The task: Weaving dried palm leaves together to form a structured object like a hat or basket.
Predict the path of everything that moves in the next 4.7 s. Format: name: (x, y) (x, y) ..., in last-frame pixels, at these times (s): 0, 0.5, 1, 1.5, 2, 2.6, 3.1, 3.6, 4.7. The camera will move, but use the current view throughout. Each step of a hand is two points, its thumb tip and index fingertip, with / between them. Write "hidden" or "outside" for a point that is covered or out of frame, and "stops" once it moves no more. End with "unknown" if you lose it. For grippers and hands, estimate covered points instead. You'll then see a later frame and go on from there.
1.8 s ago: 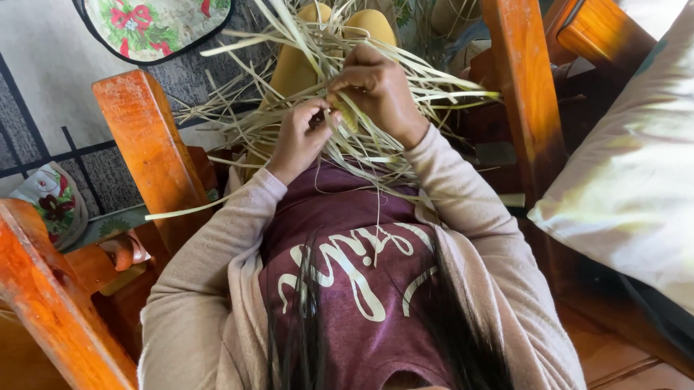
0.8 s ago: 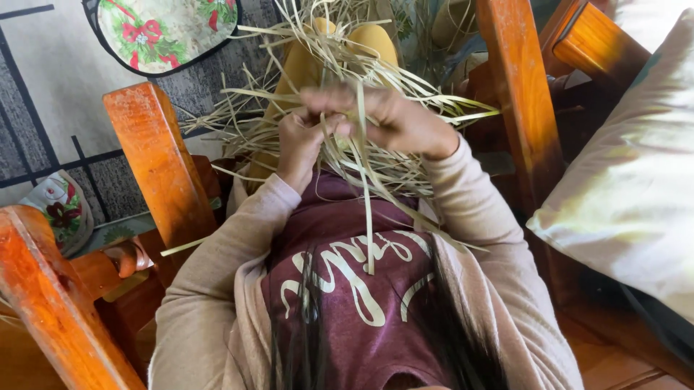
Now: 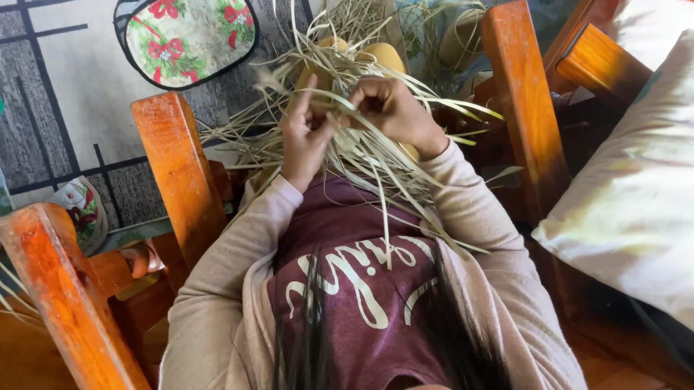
partly woven dried palm leaf piece: (349, 132) (353, 118) (340, 122) (333, 122) (340, 124) (351, 127) (350, 130) (345, 125) (341, 137)
left hand: (342, 113)/(315, 75) (345, 107)/(312, 89) (341, 168)/(343, 169) (313, 119)/(311, 87) (129, 91)/(76, 139) (332, 128)/(331, 134) (336, 127)/(337, 136) (325, 124)/(325, 134) (340, 145)/(337, 148)
right hand: (341, 126)/(344, 116) (351, 64)/outside (333, 144)/(342, 97) (339, 153)/(338, 112) (340, 149)/(362, 129) (415, 161)/(414, 145) (367, 132)/(361, 128) (396, 124)/(392, 115) (350, 149)/(335, 152)

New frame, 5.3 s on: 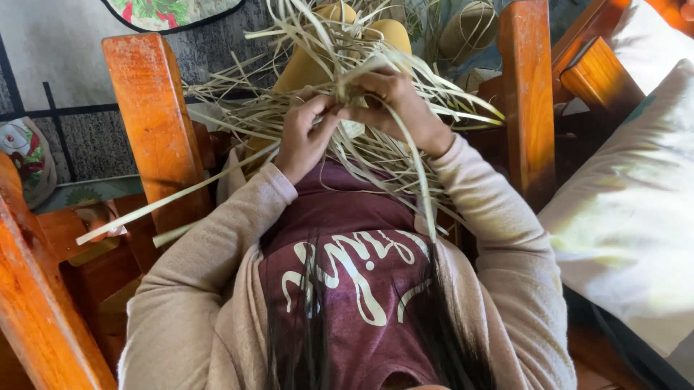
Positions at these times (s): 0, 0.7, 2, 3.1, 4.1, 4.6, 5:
partly woven dried palm leaf piece: (351, 119) (359, 116) (355, 109) (360, 88) (351, 102) (341, 99) (354, 109)
left hand: (346, 111)/(346, 113) (352, 115)/(347, 120) (348, 106)/(343, 118) (296, 91)/(306, 91) (329, 95)/(321, 89) (322, 94)/(324, 97) (334, 103)/(335, 112)
right hand: (342, 115)/(340, 91) (353, 95)/(353, 90) (342, 75)/(352, 81) (360, 37)/(348, 38) (366, 120)/(367, 99) (349, 118)/(342, 104) (329, 90)/(342, 90)

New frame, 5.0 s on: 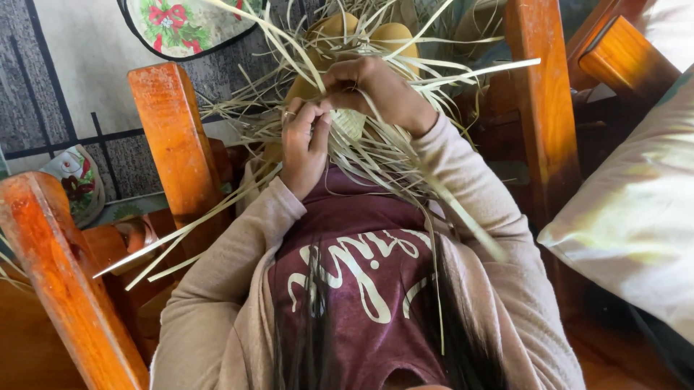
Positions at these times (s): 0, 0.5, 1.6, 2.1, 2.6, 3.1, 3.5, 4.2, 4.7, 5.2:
left hand: (328, 114)/(330, 122) (346, 118)/(344, 122) (339, 112)/(335, 112) (327, 101)/(320, 89) (330, 121)/(307, 144) (325, 98)/(319, 109) (327, 107)/(332, 115) (347, 112)/(342, 117) (342, 106)/(334, 114) (336, 106)/(342, 118)
right hand: (320, 101)/(333, 100) (337, 102)/(342, 102) (337, 112)/(332, 104) (328, 111)/(333, 102) (339, 118)/(342, 92) (355, 99)/(346, 92) (333, 91)/(336, 87) (339, 99)/(342, 88) (347, 109)/(360, 110) (330, 71)/(340, 73)

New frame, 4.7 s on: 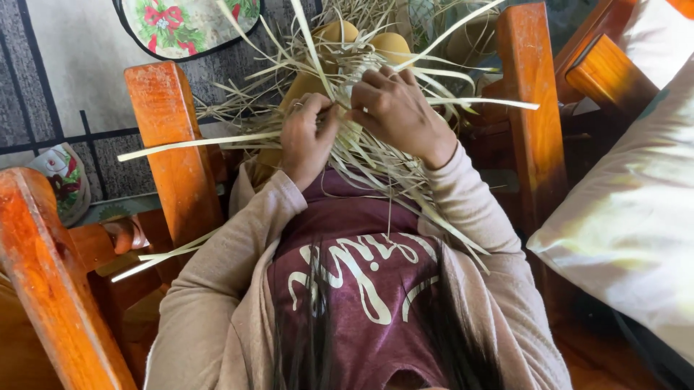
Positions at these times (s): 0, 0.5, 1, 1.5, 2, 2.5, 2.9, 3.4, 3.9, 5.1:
partly woven dried palm leaf piece: (349, 117) (356, 109) (354, 112) (358, 115) (359, 114) (358, 112) (369, 113) (364, 102) (366, 107) (388, 65)
left hand: (343, 109)/(335, 116) (339, 108)/(343, 120) (338, 106)/(345, 116) (340, 108)/(344, 122) (160, 87)/(206, 100) (344, 87)/(337, 90) (349, 106)/(354, 102) (350, 101)/(339, 109) (362, 78)/(348, 90) (408, 79)/(347, 67)
right hand: (349, 111)/(362, 113) (333, 74)/(343, 76) (340, 84)/(352, 88) (360, 118)/(364, 68) (351, 153)/(391, 60) (345, 154)/(378, 70) (356, 80)/(365, 84) (457, 103)/(473, 125) (403, 66)/(387, 61) (389, 140)/(412, 79)

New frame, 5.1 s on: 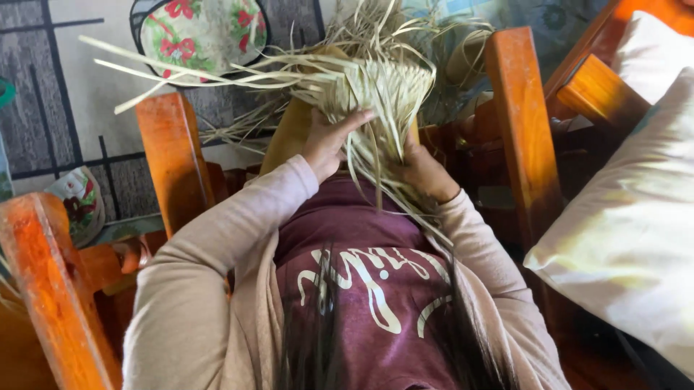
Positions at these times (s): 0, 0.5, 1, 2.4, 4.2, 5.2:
partly woven dried palm leaf piece: (371, 92) (380, 86) (376, 100) (391, 85) (410, 56) (390, 89)
left hand: (386, 105)/(334, 94) (366, 92)/(340, 104) (332, 102)/(323, 96) (390, 2)/outside (395, 37)/(388, 45) (368, 24)/(367, 32)
right hand: (376, 161)/(396, 103) (388, 147)/(405, 113) (369, 167)/(396, 124) (383, 144)/(404, 115) unknown

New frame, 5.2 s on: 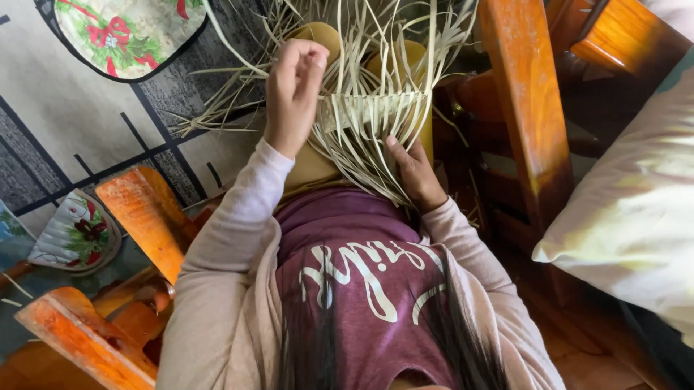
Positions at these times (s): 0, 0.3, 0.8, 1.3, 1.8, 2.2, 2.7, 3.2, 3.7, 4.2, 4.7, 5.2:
partly woven dried palm leaf piece: (371, 110) (372, 111) (380, 112) (376, 119) (376, 121) (372, 121) (371, 121) (370, 125) (366, 126) (367, 126) (365, 129) (370, 126)
left hand: (329, 61)/(329, 64) (333, 114)/(330, 108) (349, 120)/(351, 126) (350, 132)/(355, 130) (366, 141)/(362, 144) (358, 140)/(359, 141) (356, 139)/(357, 142) (356, 144)/(357, 145) (356, 142)/(358, 145) (357, 144)/(360, 147) (349, 139)/(362, 147) (384, 151)/(377, 141)
right hand: (391, 139)/(392, 115) (394, 142)/(390, 125) (424, 149)/(435, 125) (393, 158)/(394, 145) (366, 168)/(366, 164) (430, 147)/(431, 136) (443, 115)/(442, 108) (417, 113)/(424, 124) (390, 121)/(409, 130) (406, 119)/(413, 126) (405, 126)/(408, 130) (407, 127)/(410, 132)

